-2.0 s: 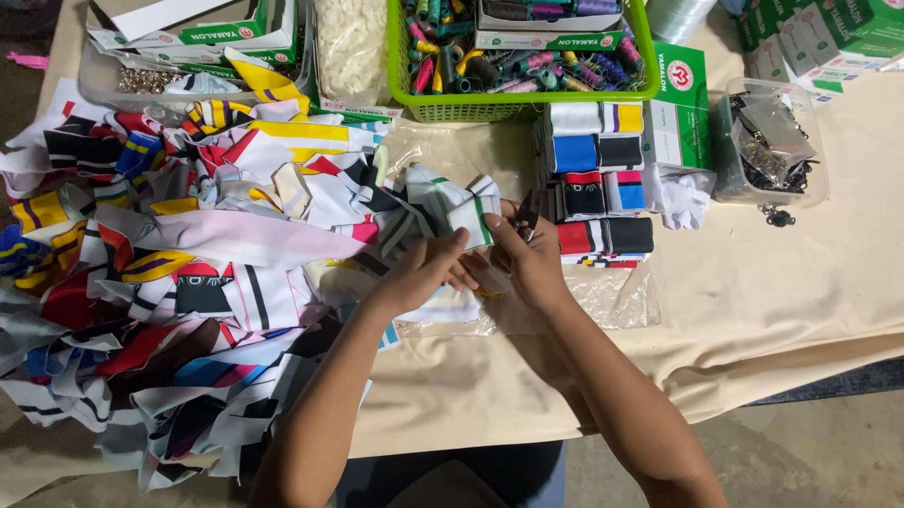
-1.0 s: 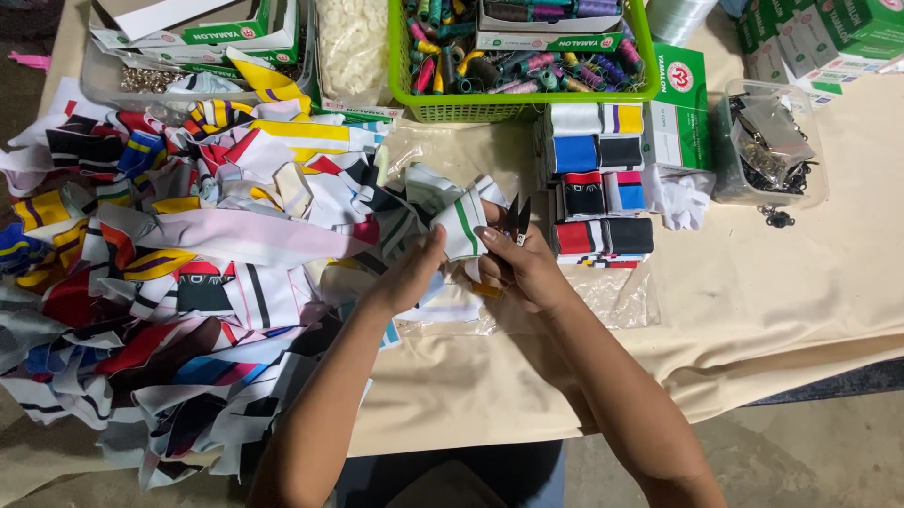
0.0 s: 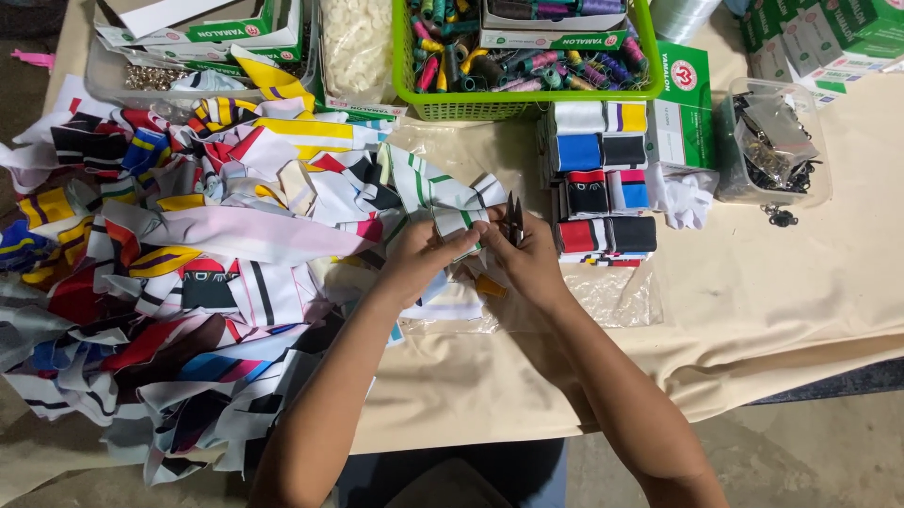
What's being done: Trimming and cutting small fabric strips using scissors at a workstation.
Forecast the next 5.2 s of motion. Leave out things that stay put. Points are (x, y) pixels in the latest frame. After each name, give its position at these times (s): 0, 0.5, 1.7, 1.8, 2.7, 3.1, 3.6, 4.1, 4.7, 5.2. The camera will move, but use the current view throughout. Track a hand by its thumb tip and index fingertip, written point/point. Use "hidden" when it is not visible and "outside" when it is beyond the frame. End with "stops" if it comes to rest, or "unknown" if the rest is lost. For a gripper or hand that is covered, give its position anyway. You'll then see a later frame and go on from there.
small black thread snips: (514, 224) (510, 224) (486, 213) (489, 210) (477, 232) (462, 238) (467, 228) stops
white fabric strip with green stripes: (446, 214) (442, 210) (414, 195) (414, 194) (407, 192) (402, 189) (421, 196) stops
left hand: (487, 228)/(487, 228) (470, 217)/(472, 219) (431, 204)/(421, 184) (434, 208)/(423, 187) (431, 207)/(413, 184) (422, 203)/(405, 181) (447, 217)/(431, 196) (454, 215)/(437, 193) (458, 219)/(443, 196) (457, 223)/(444, 199)
right hand: (479, 225)/(477, 224) (468, 225)/(471, 223) (491, 214)/(473, 209) (493, 212)/(471, 205) (476, 228)/(469, 238) (469, 234)/(449, 243) (473, 231)/(462, 256) stops

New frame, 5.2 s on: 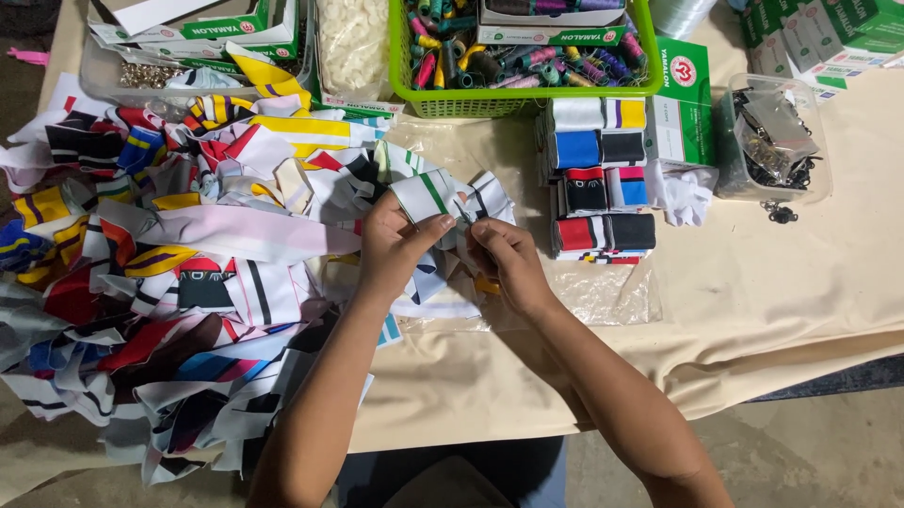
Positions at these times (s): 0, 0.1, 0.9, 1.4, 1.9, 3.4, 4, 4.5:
small black thread snips: (468, 222) (468, 221) (471, 220) (471, 220) (473, 218) (483, 211) stops
white fabric strip with green stripes: (424, 196) (424, 196) (429, 198) (432, 200) (435, 201) (447, 203) stops
left hand: (455, 219)/(442, 195) (456, 218)/(441, 194) (466, 220)/(452, 197) (467, 224)/(453, 197) (467, 224)/(453, 199) (475, 230)/(461, 206) stops

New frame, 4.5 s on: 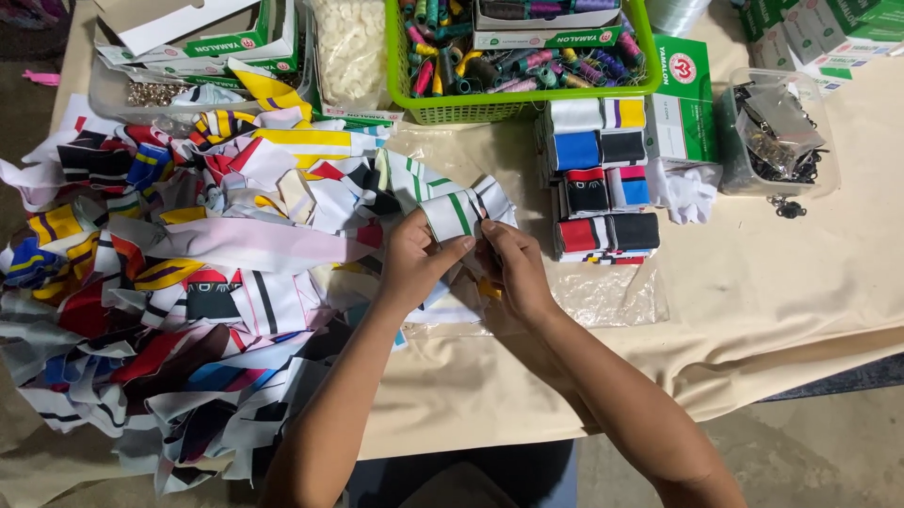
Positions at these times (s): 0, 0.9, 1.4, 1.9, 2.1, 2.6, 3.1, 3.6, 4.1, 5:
small black thread snips: (483, 214) (479, 216) (517, 208) (567, 191) (541, 213) (513, 212) (510, 218) (504, 221) stops
white fabric strip with green stripes: (449, 214) (439, 207) (467, 227) (486, 216) (480, 229) (462, 230) (457, 220) (449, 213) stops
left hand: (480, 240)/(466, 217) (465, 232)/(452, 208) (490, 281)/(476, 233) (395, 184)/(446, 231) (465, 225)/(501, 249) (465, 221)/(460, 223) (470, 213)/(467, 242) (466, 214)/(467, 227) (486, 215)/(479, 225) (454, 213)/(409, 165)
right hand: (483, 223)/(478, 252) (479, 221)/(479, 256) (485, 219)/(485, 219) (544, 211)/(530, 209) (506, 220)/(510, 220) (477, 223)/(476, 230) (475, 227)/(476, 229) (470, 229)/(471, 229) (469, 231)/(469, 231) (479, 229)/(473, 230)

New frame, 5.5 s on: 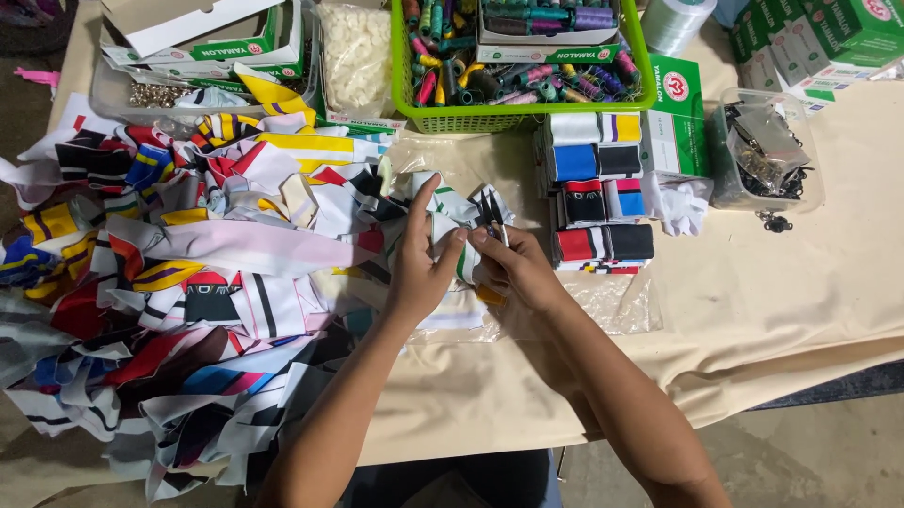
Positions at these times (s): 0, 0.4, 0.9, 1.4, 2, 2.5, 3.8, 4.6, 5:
small black thread snips: (494, 222) (500, 222) (505, 222) (500, 225) (499, 226) (502, 227) (539, 219) (515, 221) (506, 230)
white fabric strip with green stripes: (452, 233) (455, 231) (462, 237) (432, 224) (436, 220) (442, 215) (492, 244) (456, 226) (456, 213)
left hand: (459, 227)/(433, 169) (458, 222)/(434, 171) (449, 222)/(461, 273) (418, 213)/(431, 224) (486, 237)/(482, 217) (449, 224)/(447, 203) (433, 215)/(452, 286) (458, 220)/(460, 224) (470, 233)/(443, 187)
right hand: (471, 235)/(477, 252) (469, 245)/(476, 249) (476, 252)/(477, 247) (470, 242)/(468, 240) (464, 243)/(464, 231) (474, 241)/(472, 240) (517, 234)/(513, 223) (479, 237)/(479, 231) (481, 244)/(481, 247)

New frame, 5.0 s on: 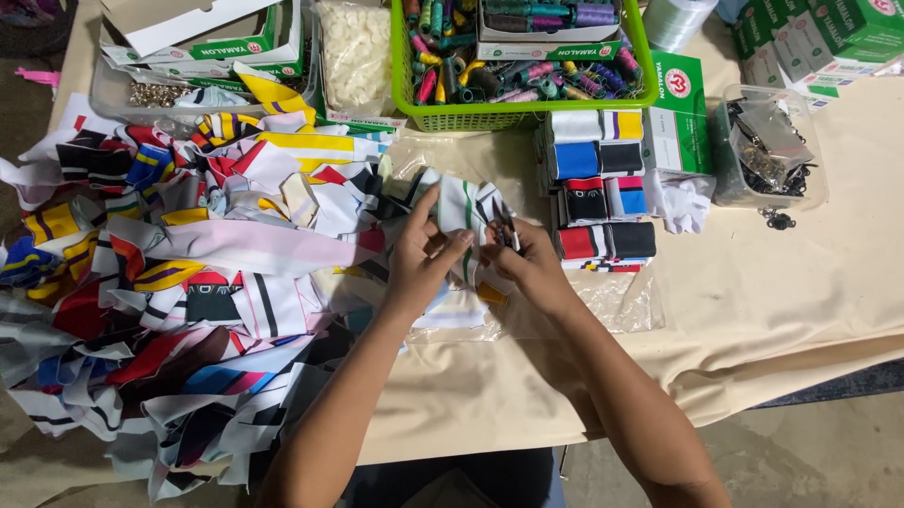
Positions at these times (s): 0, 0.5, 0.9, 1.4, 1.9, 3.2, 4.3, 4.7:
small black thread snips: (507, 230) (523, 213) (521, 216) (505, 227) (491, 227) (470, 233) (477, 230) (478, 230)
white fabric strip with green stripes: (456, 213) (468, 235) (464, 221) (456, 232) (426, 210) (432, 216) (440, 222) (441, 222)
left hand: (470, 234)/(443, 187) (479, 248)/(457, 189) (479, 237)/(460, 275) (472, 234)/(464, 236) (436, 210)/(423, 195) (455, 227)/(438, 206) (464, 235)/(449, 210) (462, 235)/(447, 211)
right hand: (481, 245)/(482, 247) (489, 226)/(493, 234) (486, 225)/(486, 224) (475, 239)/(478, 237) (508, 211)/(480, 235) (481, 230)/(475, 272) (484, 230)/(485, 268) (484, 229)/(485, 268)

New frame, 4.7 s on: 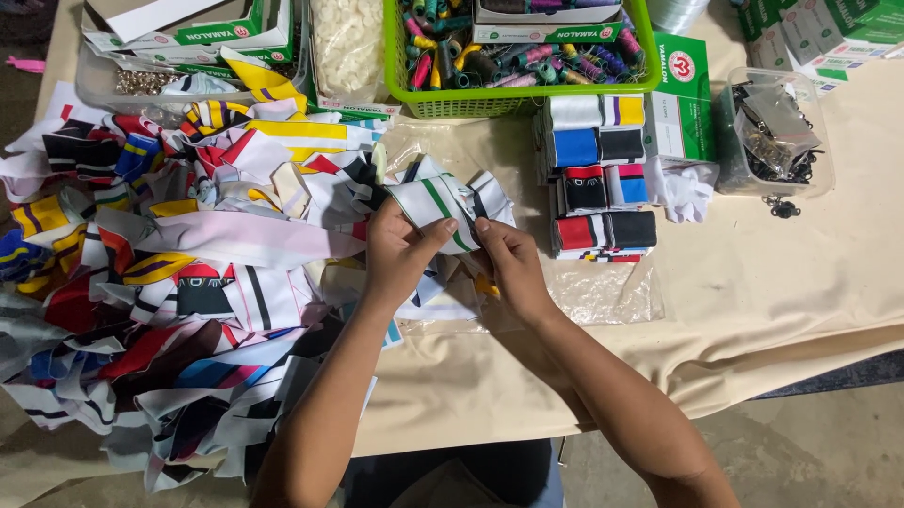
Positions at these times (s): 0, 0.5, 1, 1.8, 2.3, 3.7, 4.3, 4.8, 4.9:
white fabric strip with green stripes: (436, 212) (439, 214) (443, 215) (446, 215) (449, 214) (454, 216) stops
left hand: (459, 225)/(443, 200) (465, 227)/(449, 201) (466, 230)/(452, 203) (468, 231)/(454, 206) (475, 233)/(460, 208) (479, 235)/(468, 215) (479, 236)/(468, 219) (480, 239)/(473, 217) (480, 243)/(473, 218)
right hand: (481, 219)/(482, 258) (481, 219)/(478, 256) (483, 214)/(481, 253) (484, 213)/(482, 254) (490, 216)/(483, 250) (490, 213)/(483, 249) (495, 212)/(480, 247) stops

